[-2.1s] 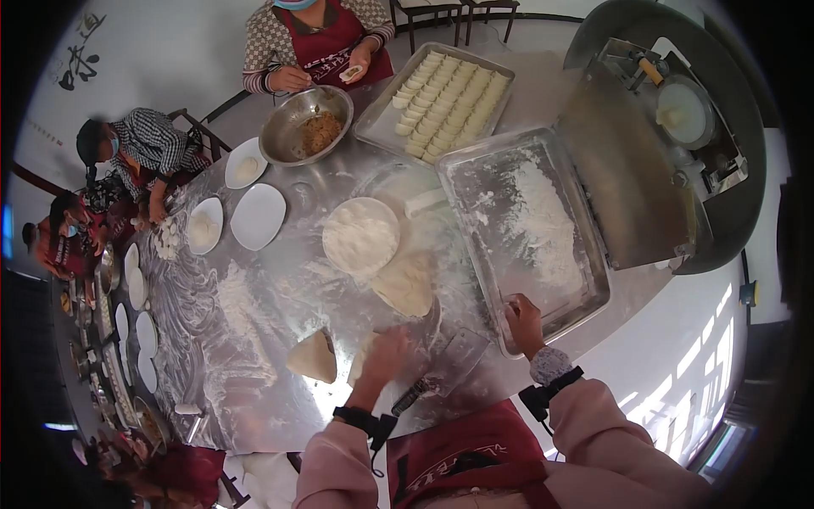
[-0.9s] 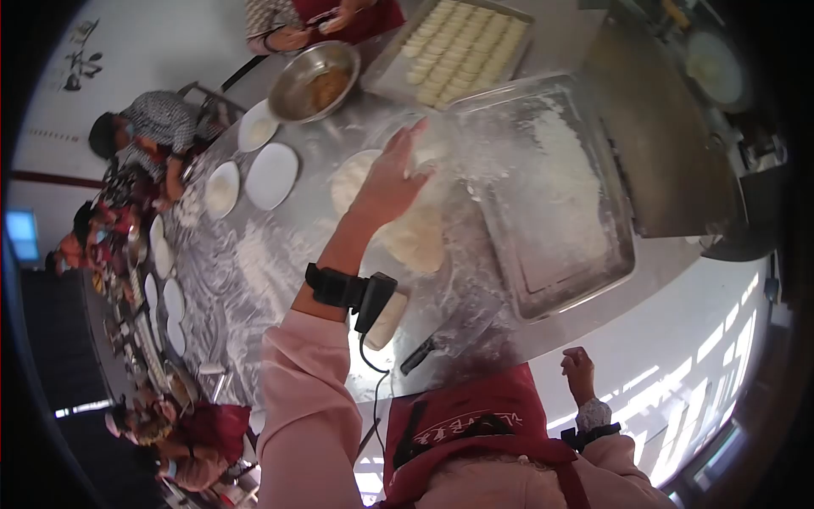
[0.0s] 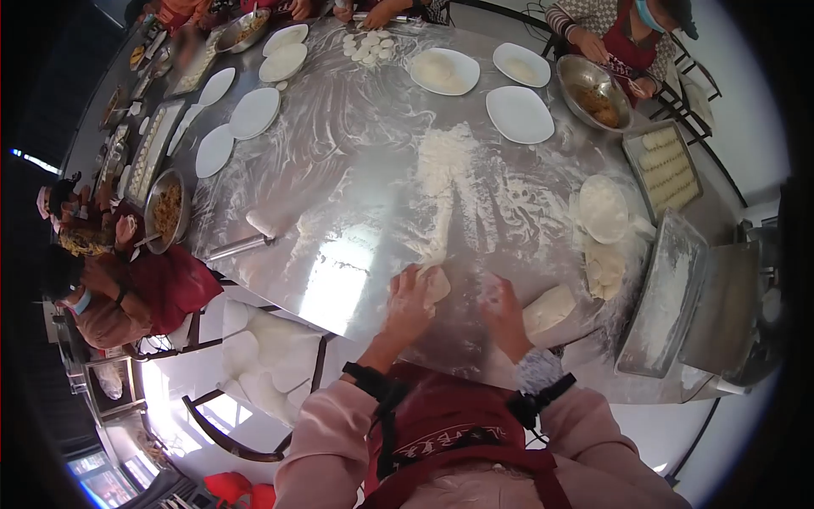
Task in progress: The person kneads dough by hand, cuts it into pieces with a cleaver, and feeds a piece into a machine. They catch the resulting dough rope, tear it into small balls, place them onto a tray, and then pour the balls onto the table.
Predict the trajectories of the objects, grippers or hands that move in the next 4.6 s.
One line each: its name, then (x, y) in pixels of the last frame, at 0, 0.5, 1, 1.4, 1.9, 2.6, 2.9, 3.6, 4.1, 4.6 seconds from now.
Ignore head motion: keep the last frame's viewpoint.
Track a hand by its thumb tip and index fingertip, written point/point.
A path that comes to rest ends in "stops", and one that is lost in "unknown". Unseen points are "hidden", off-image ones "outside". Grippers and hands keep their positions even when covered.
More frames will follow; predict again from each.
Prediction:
large wedge of dough: (434, 286) (391, 272) (394, 313) (397, 289) (400, 320) (397, 323) (401, 305) (647, 435) outside (694, 476)
left hand: (431, 304)/(430, 268) (402, 272)/(397, 266) (401, 308)/(399, 298) (402, 286)/(396, 275) (403, 333)/(395, 316) (396, 345)/(389, 314) (394, 316)/(385, 288) (603, 396)/(600, 379) (649, 488)/(646, 479) (664, 480)/(691, 448)
right hand: (481, 301)/(488, 273) (399, 270)/(400, 260) (409, 313)/(410, 293) (407, 295)/(409, 277) (406, 341)/(408, 318) (417, 338)/(406, 319) (411, 315)/(405, 284) (628, 408)/(646, 384) (667, 491)/(680, 475) (686, 461)/(689, 458)

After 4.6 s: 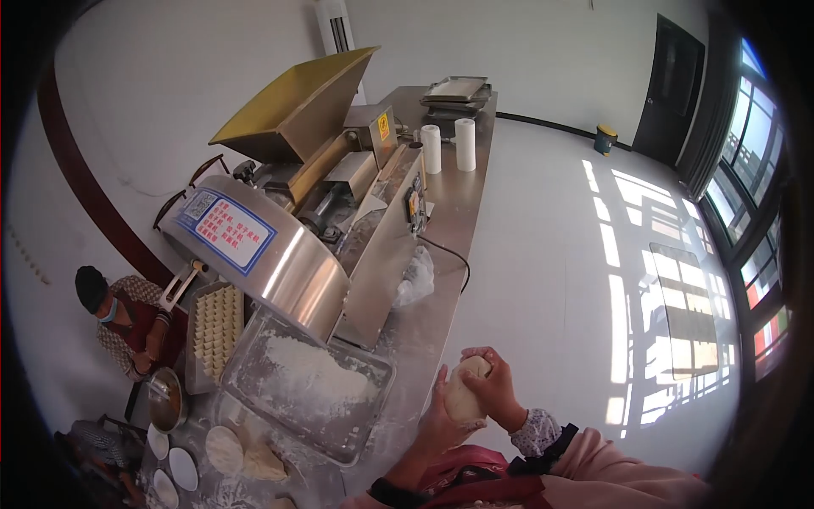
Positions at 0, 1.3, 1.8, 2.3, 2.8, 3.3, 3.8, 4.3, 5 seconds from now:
large wedge of dough: (467, 392) (424, 294) (429, 281) (462, 314) (567, 386) (636, 410) (636, 405) (597, 333) hidden
left hand: (485, 420)/(442, 368) (435, 300)/(404, 287) (439, 279)/(406, 283) (463, 311)/(439, 326) (583, 409)/(548, 418) (640, 396)/(606, 445) (642, 391)/(606, 436) (618, 384)/(575, 424) (533, 382)/(509, 405)
right hand: (463, 373)/(467, 357) (417, 210)/(419, 216) (416, 207)/(417, 212) (455, 277)/(419, 290) (567, 368)/(532, 382) (642, 401)/(632, 428) (646, 384)/(637, 434) (584, 328)/(602, 328) (304, 77)/(292, 41)

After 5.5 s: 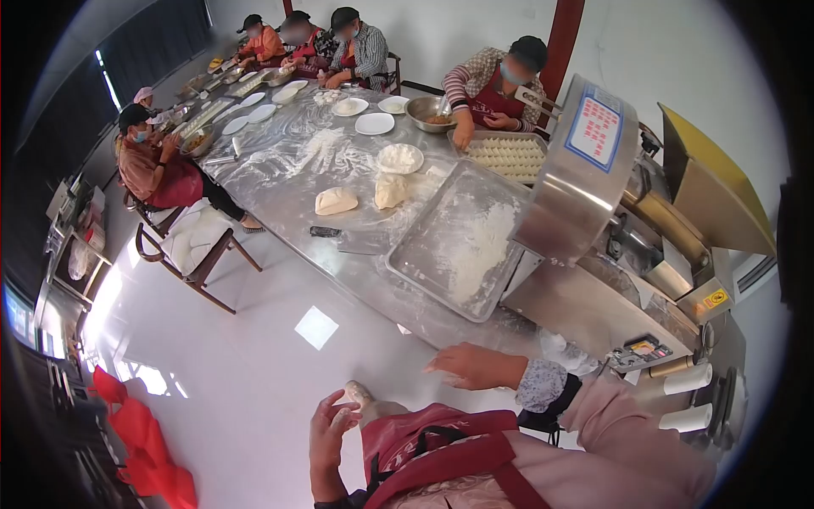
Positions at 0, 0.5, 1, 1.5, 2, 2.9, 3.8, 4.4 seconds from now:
oblong piece of dough: (336, 201) (336, 201) (336, 201) (336, 201) (339, 197) (342, 180) (344, 181) (344, 188)
left hand: (348, 411)/(341, 393) (230, 348)/(232, 341) (279, 256)/(283, 250) (321, 207)/(319, 187) (327, 199)/(340, 183) (338, 185)/(350, 169) (342, 185)/(355, 168) (340, 191)/(351, 172)
right hand: (445, 382)/(426, 369) (329, 351)/(317, 335) (352, 304)/(350, 294) (379, 253)/(380, 247) (353, 228)/(360, 225) (336, 228)/(342, 226) (330, 239)/(336, 237) (334, 241)/(341, 237)

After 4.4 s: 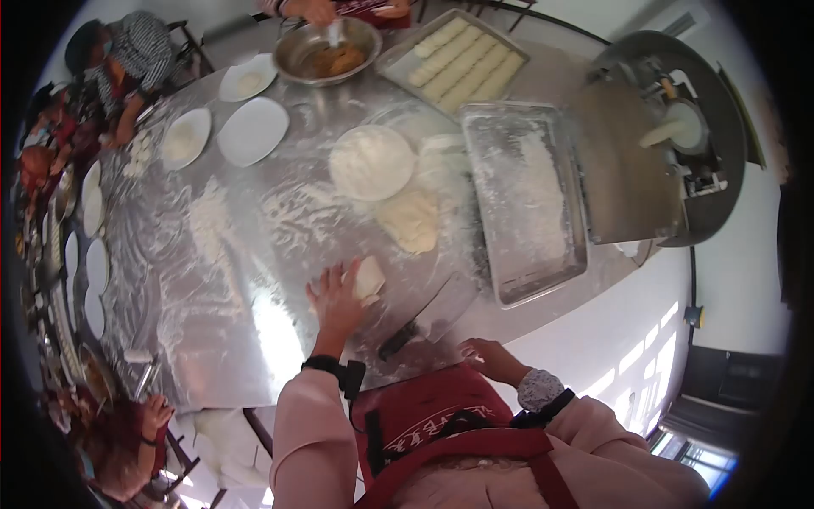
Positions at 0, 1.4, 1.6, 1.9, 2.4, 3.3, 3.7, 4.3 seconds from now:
oblong piece of dough: (360, 281) (362, 303) stops
flat lump of dough: (410, 220) (410, 220) (410, 220) (410, 220) (410, 220) (410, 220) (415, 223) (430, 253)
dough rope: (659, 135) (659, 135) (659, 135) (659, 135) (653, 170) (475, 277) (503, 282) (542, 250)
floured metal tray: (525, 201) (516, 180) stops
left hand: (369, 295)/(354, 257) (477, 212)/(473, 204) (476, 220)/(470, 207) (462, 263)/(463, 244) (320, 322)/(317, 308) (337, 313)/(330, 299) (408, 222)/(394, 219) (422, 269)/(397, 244)
right hand: (468, 362)/(460, 347) (544, 272)/(544, 276) (566, 251)/(575, 250) (618, 154)/(623, 152) (633, 209)/(618, 195) (544, 247)/(519, 252) (527, 324)/(519, 328) (575, 307)/(566, 294)

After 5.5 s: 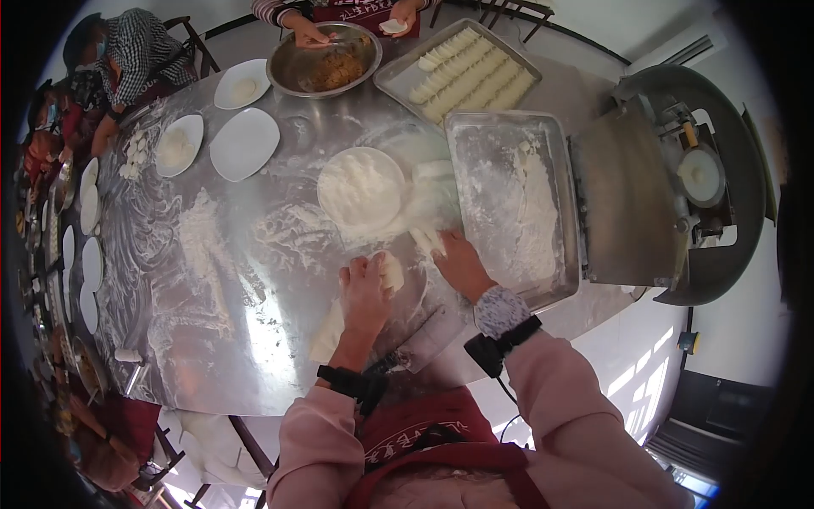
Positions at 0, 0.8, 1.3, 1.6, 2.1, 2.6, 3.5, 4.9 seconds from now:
flat lump of dough: (384, 275) (380, 278) (376, 278) (379, 277) (377, 281) (399, 267) (397, 265) (408, 255)
dough rope: (429, 242) (430, 240) (404, 248) (435, 262) (386, 274) hidden hidden hidden
left hand: (387, 291)/(383, 258) (383, 291)/(370, 255) (387, 298)/(366, 257) (373, 289)/(356, 256) (381, 281)/(368, 257) (391, 286)/(377, 259) (382, 265)/(379, 238) (400, 254)/(403, 220)
right hand: (434, 257)/(438, 234) (429, 243)/(434, 217) (405, 259)/(407, 226) (433, 274)/(440, 247) (392, 288)/(394, 264) (406, 287)/(407, 253) (422, 262)/(419, 220) (422, 252)/(418, 219)

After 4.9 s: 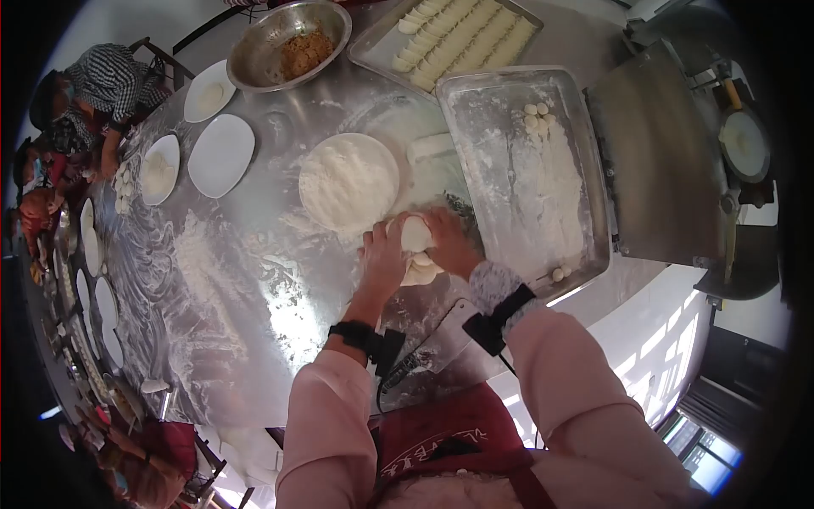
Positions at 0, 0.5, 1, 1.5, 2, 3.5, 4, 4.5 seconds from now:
oblong piece of dough: (360, 343) (360, 343) (360, 343) (360, 343) (360, 343) (296, 337) (326, 357) (378, 395)
flat lump of dough: (416, 248) (408, 289) (418, 270) stops
left hand: (404, 253)/(402, 213) (403, 335)/(427, 314) (379, 205)/(382, 173) (520, 133)/(520, 117) (528, 264)/(548, 246) (314, 343)/(295, 323) (343, 361)/(314, 338) (388, 400)/(377, 379)
right hand: (430, 245)/(421, 209) (431, 306)/(422, 278) (507, 326)/(521, 297) (558, 293)/(566, 263) (537, 249)/(543, 211) (330, 331)/(296, 311) (358, 344)/(333, 331) (439, 391)/(420, 375)

